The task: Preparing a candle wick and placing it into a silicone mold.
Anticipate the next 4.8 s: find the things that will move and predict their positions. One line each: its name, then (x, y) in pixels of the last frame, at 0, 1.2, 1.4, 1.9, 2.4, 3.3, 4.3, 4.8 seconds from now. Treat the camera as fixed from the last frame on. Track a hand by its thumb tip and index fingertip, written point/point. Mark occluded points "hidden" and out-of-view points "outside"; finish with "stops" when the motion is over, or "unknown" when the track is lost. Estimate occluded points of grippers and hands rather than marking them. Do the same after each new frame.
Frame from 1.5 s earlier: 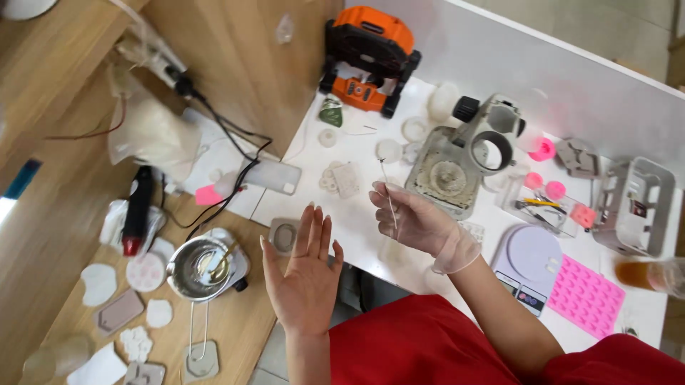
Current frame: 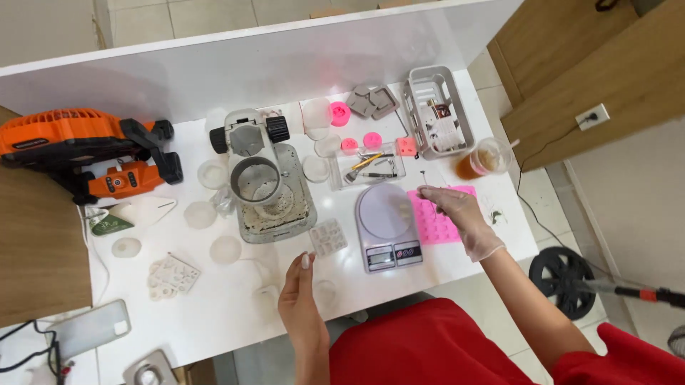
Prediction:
left hand: (306, 265)/(307, 255) (311, 222)/(336, 189) (313, 224)/(338, 194) (311, 283)/(316, 259) (284, 372)/(286, 345) outside outside outside
right hand: (426, 194)/(419, 192) (353, 159)/(347, 153) (351, 160)/(346, 154) (350, 145)/(346, 137) (380, 195)/(372, 175) outside outside outside

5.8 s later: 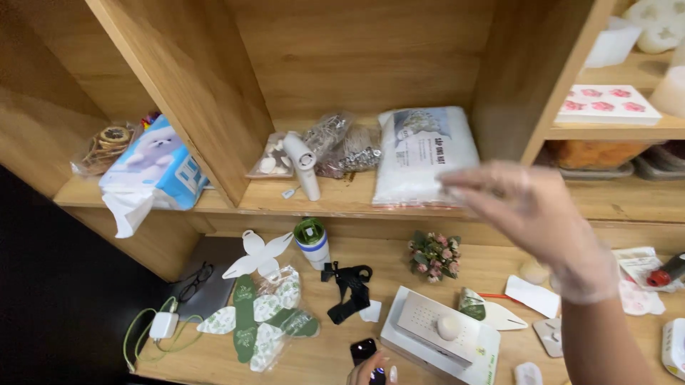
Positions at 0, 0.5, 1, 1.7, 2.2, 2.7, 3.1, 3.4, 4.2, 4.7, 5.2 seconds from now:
white candle wick with round metal base: hidden hidden hidden hidden (320, 83) (379, 159) (630, 316) outside outside outside hidden
right hand: (455, 204)/(443, 183) (316, 116)/(312, 117) (323, 126)/(312, 124) (319, 130)/(314, 123) (330, 92)/(336, 82) (407, 173)/(412, 148) (658, 337)/(673, 326) outside outside unknown

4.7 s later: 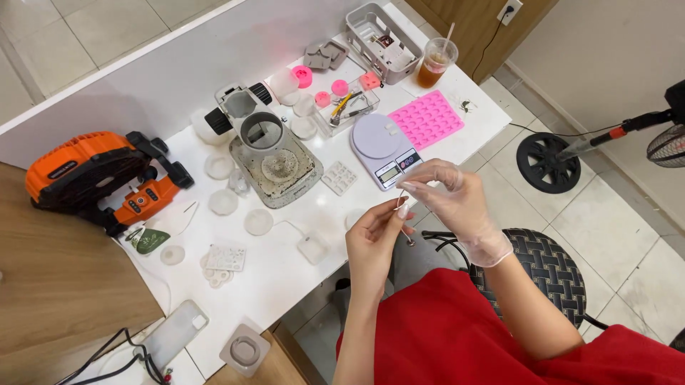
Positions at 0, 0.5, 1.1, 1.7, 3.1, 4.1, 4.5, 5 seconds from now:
white candle wick with round metal base: (402, 214) (416, 161) (448, 98) (475, 80) (464, 96) (481, 58) (481, 62) (481, 39)
translucent round silicone cup mold: (354, 219) (354, 219) (354, 219) (354, 219) (359, 208) (419, 90) (440, 74) (459, 55)
left hand: (406, 211)/(403, 201) (417, 139)/(416, 136) (451, 84)/(447, 88) (481, 80)/(478, 84) (374, 206)/(344, 198) (436, 77)/(399, 75) (477, 70)/(411, 51) (482, 73)/(457, 28)
right hand: (401, 191)/(404, 186) (412, 129)/(400, 132) (438, 81)/(426, 93) (455, 63)/(451, 69) (461, 70)/(451, 74) (476, 51)/(469, 54) (496, 49)/(493, 39) (487, 48)/(498, 30)

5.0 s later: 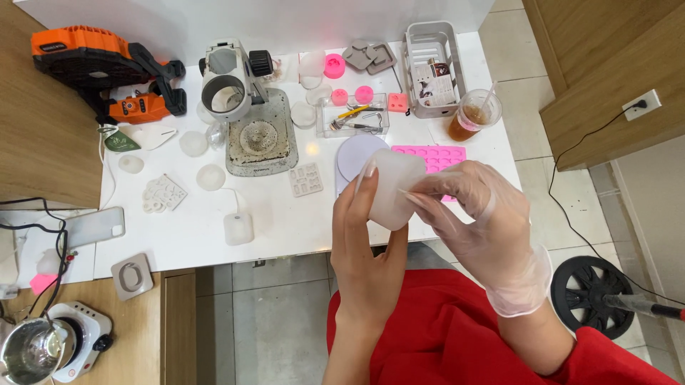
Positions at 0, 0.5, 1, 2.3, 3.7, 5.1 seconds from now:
translucent round silicone cup mold: (393, 188) (388, 184) (378, 184) (359, 156) (371, 154) (391, 156)
left hand: (407, 218)/(376, 175) (365, 200)/(357, 178) (355, 191)/(350, 179) (329, 148)/(338, 160) (334, 145)/(342, 155) (354, 155)/(359, 141)
right hand: (410, 202)/(420, 194) (407, 186)/(416, 179) (390, 182)/(399, 176) (375, 168)/(374, 158) (364, 149)/(380, 144) (378, 149)/(393, 136)

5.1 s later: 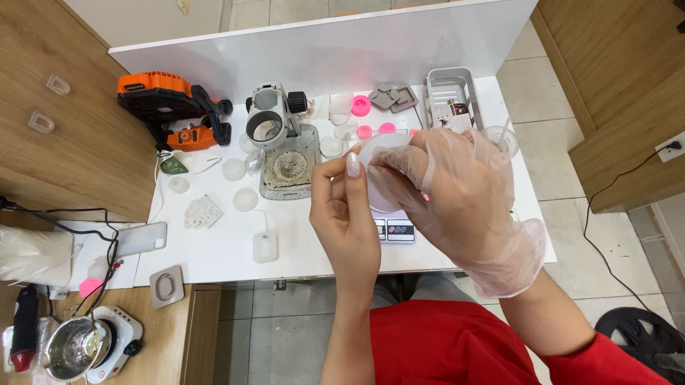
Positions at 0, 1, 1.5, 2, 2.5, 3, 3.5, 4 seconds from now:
left hand: (355, 169)/(362, 159) (354, 172)/(353, 155) (359, 173)/(360, 157) (375, 183)/(357, 158) (357, 180)/(345, 151) (353, 182)/(350, 155) (356, 182)/(352, 162) (373, 184)/(353, 157)

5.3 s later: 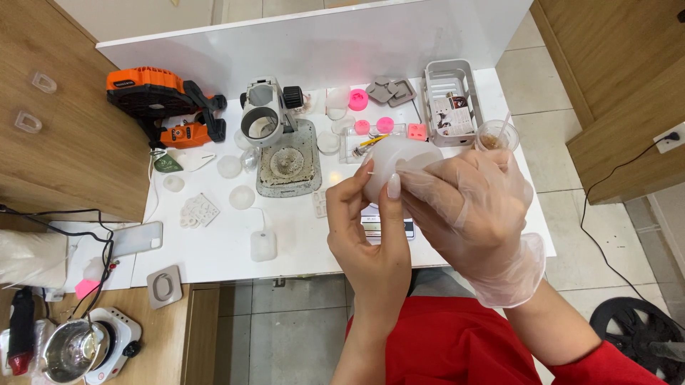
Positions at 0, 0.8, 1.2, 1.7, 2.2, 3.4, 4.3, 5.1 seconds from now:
white candle wick with round metal base: (377, 173) (391, 251) (388, 255) (385, 246) (399, 229) (398, 248) (399, 213) (405, 218)
translucent round silicone cup mold: (400, 167) (404, 248) (398, 244) (398, 241) (400, 239) (403, 233) (401, 219) (408, 223)
left hand: (396, 190)/(376, 170) (369, 206)/(376, 188) (353, 195)/(376, 184) (366, 186)/(382, 180) (368, 188)/(383, 182) (403, 251)/(388, 198) (372, 193)/(395, 200) (405, 224)/(407, 207)
right hand: (397, 178)/(401, 175) (414, 193)/(404, 190) (408, 203)/(405, 211) (409, 201)/(405, 209) (417, 176)/(409, 191) (397, 194)/(392, 207) (404, 197)/(388, 199) (409, 197)/(393, 200)

